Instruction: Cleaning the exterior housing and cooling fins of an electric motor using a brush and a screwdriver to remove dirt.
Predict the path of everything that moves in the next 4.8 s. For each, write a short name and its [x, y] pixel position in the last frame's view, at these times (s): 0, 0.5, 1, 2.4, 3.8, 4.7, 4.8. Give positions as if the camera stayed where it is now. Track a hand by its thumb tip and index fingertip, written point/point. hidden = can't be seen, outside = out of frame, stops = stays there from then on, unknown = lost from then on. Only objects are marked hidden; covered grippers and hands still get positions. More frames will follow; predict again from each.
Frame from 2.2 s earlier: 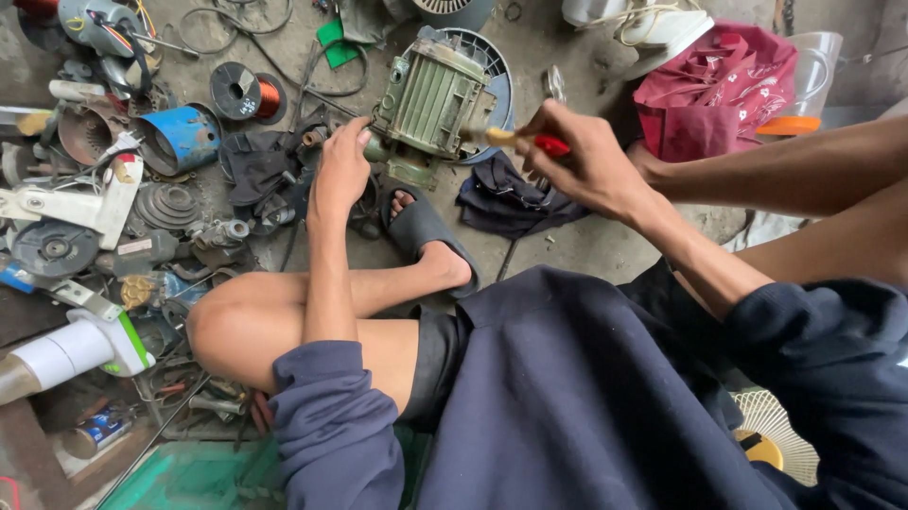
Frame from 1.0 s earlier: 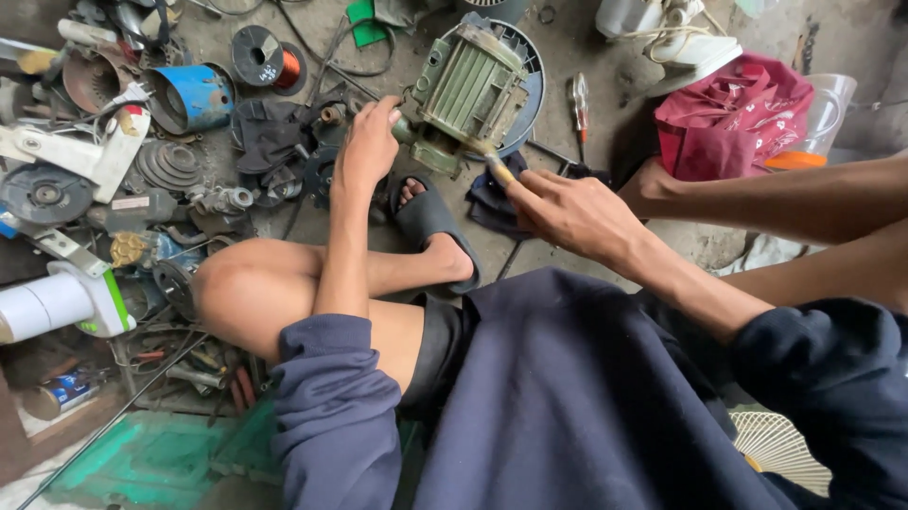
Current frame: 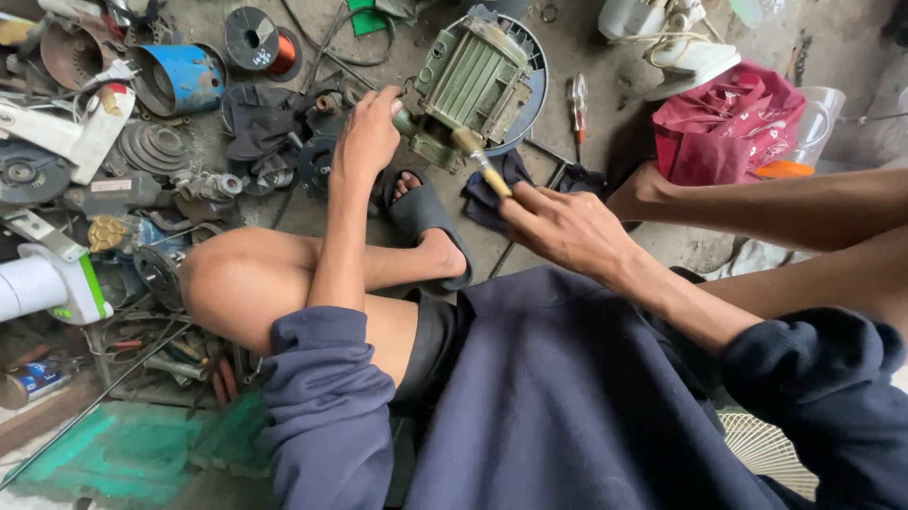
paintbrush with red-tipped wooden handle: [492, 176] [502, 140] [454, 86] [465, 112] [509, 202] [561, 74] [520, 159]
left hand: [392, 109]/[397, 93] [393, 104]/[402, 86] [405, 99]/[406, 94] [412, 91]/[415, 91] [488, 157]/[414, 100] outside [635, 501]/[659, 508]
right hand: [516, 225]/[514, 205] [524, 156]/[524, 137] [448, 68]/[467, 45] [462, 83]/[478, 79] [530, 217]/[519, 204] [575, 97]/[584, 76] [551, 177]/[543, 155]

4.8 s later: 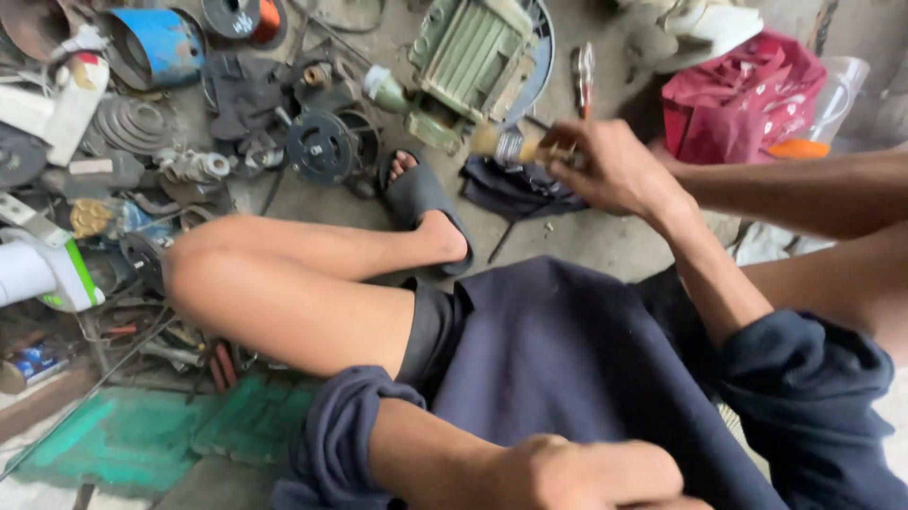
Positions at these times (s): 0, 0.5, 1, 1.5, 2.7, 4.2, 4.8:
paintbrush with red-tipped wooden handle: [528, 150] [583, 124] [584, 85] [629, 46] [524, 178] [494, 43] [503, 7]
left hand: [668, 489]/[694, 494] [505, 165]/[423, 45] [466, 141]/[426, 57] [471, 141]/[426, 54] [466, 144]/[418, 59] [500, 122]/[417, 65] [504, 118]/[425, 57]
right hand: [558, 169]/[550, 147] [577, 149]/[580, 119] [593, 102]/[599, 99] [635, 69]/[649, 56] [561, 195]/[550, 185] [492, 14]/[496, 22] [497, 24]/outside

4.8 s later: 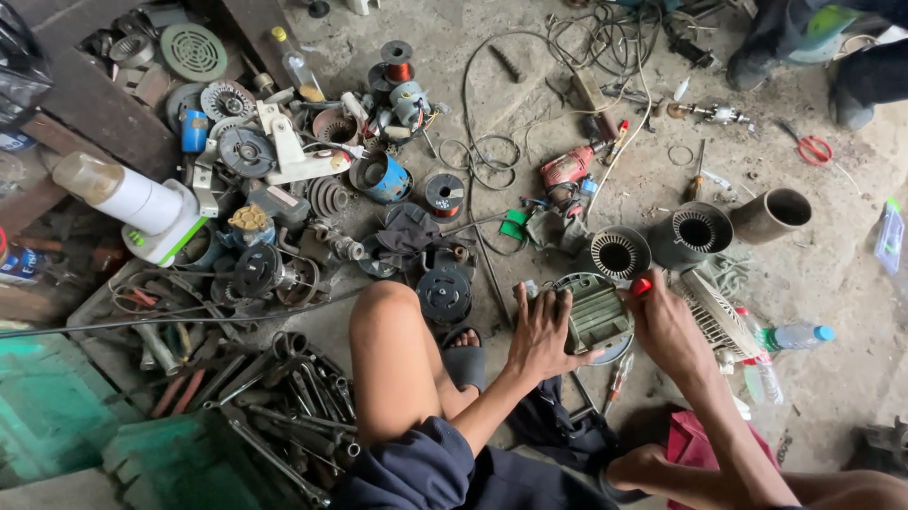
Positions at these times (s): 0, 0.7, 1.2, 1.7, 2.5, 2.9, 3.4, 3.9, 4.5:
paintbrush with red-tipped wooden handle: [633, 292] [649, 289] [627, 295] [643, 289] [646, 318] [649, 301] [633, 321] [635, 310] [614, 318]
left hand: [598, 351]/[565, 292] [599, 353]/[565, 293] [594, 350]/[561, 290] [598, 353]/[565, 288] [604, 367]/[564, 303] [605, 366]/[564, 303] [605, 368]/[564, 301] [605, 370]/[563, 303] [606, 377]/[557, 303]
right hand: [627, 298]/[636, 287] [645, 288]/[651, 278] [623, 297]/[630, 292] [633, 282]/[646, 277] [641, 303]/[659, 302] [646, 299]/[657, 295] [626, 308]/[640, 314] [625, 306]/[639, 303] [605, 322]/[619, 313]

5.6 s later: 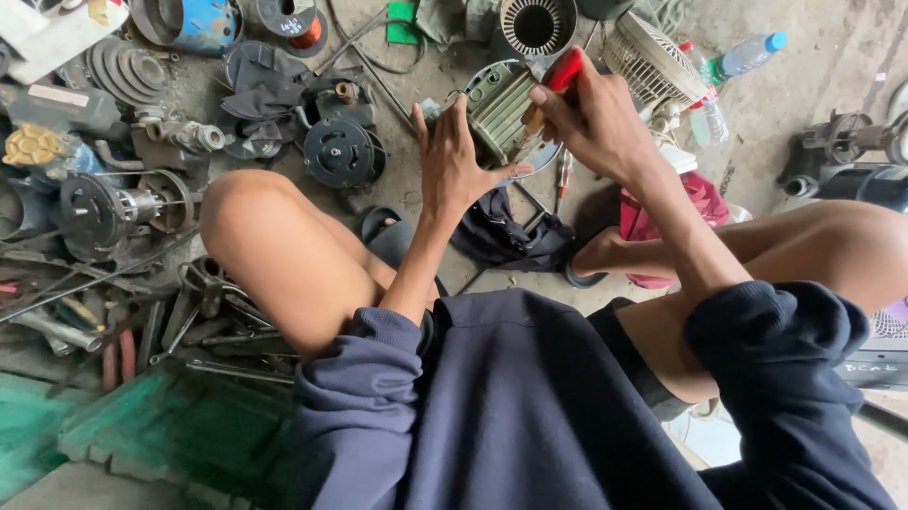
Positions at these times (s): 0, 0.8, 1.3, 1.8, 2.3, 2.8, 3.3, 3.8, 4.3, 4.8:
paintbrush with red-tipped wooden handle: [545, 105] [549, 89] [543, 92] [667, 16] [580, 166] [559, 185] [547, 192] [564, 186] [580, 173] [564, 179]
left hand: [535, 171]/[460, 95] [535, 170]/[459, 95] [535, 170]/[458, 93] [525, 174]/[457, 94] [526, 168]/[461, 98] [524, 166]/[459, 96] [515, 168]/[446, 96] [522, 172]/[450, 96] [518, 176]/[447, 97] [518, 181]/[448, 101]
right hand: [532, 91]/[553, 96] [542, 89]/[558, 73] [534, 92]/[555, 71] [653, 18]/[674, 3] [577, 177]/[569, 159] [558, 191]/[552, 178] [556, 202]/[544, 191] [563, 198]/[557, 183] [574, 191]/[566, 170] [570, 192]/[554, 179]

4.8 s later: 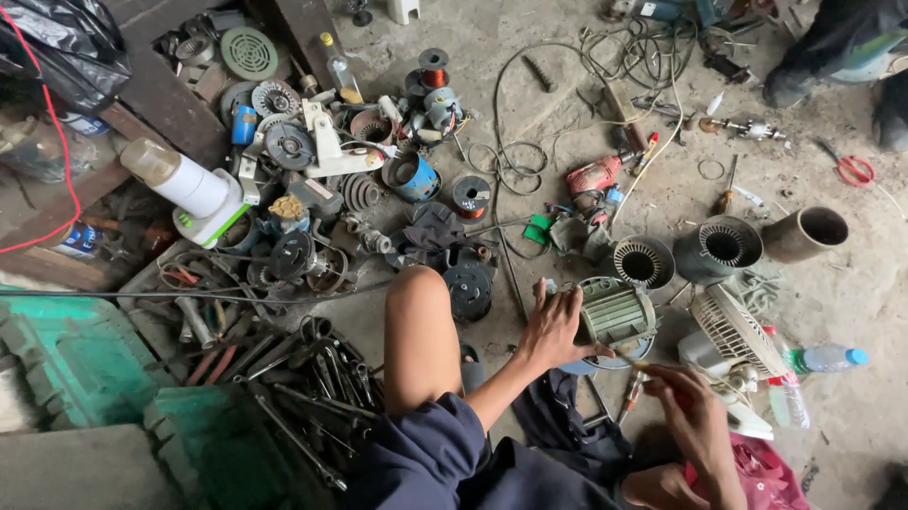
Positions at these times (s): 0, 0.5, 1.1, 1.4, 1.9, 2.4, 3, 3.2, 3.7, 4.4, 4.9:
paintbrush with red-tipped wooden handle: [653, 374] [623, 383] [670, 376] [671, 384] [681, 370] [648, 382] [650, 391] [672, 377] [673, 376] [629, 388] [679, 355]
right hand: [656, 387]/[643, 372] [626, 398]/[614, 384] [662, 390]/[655, 372] [661, 394]/[656, 373] [679, 390]/[665, 371] [647, 392]/[634, 383] [648, 410]/[635, 387] [665, 388]/[658, 375] [671, 390]/[661, 378] [633, 401]/[623, 394] [674, 375]/[662, 359]

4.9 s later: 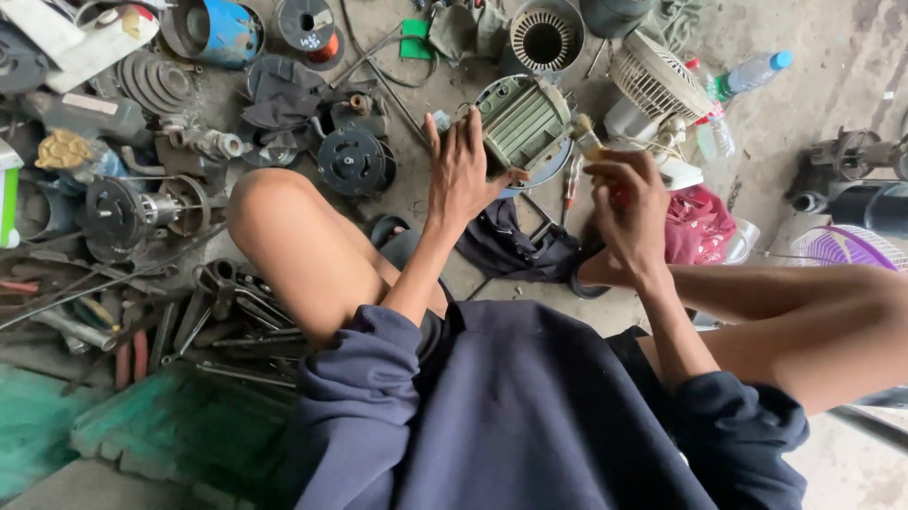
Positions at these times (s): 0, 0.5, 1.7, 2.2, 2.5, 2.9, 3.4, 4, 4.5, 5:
paintbrush with red-tipped wooden handle: [600, 160] [584, 185] [607, 163] [560, 200] [583, 178] [636, 152] [554, 209] [570, 180] [612, 167] [599, 179]
right hand: [598, 184]/[583, 172] [592, 198]/[575, 196] [598, 180]/[596, 173] [569, 209]/[558, 205] [577, 198]/[571, 188] [628, 176]/[627, 156] [564, 232]/[544, 217] [581, 203]/[568, 185] [620, 192]/[615, 166] [599, 201]/[604, 179]

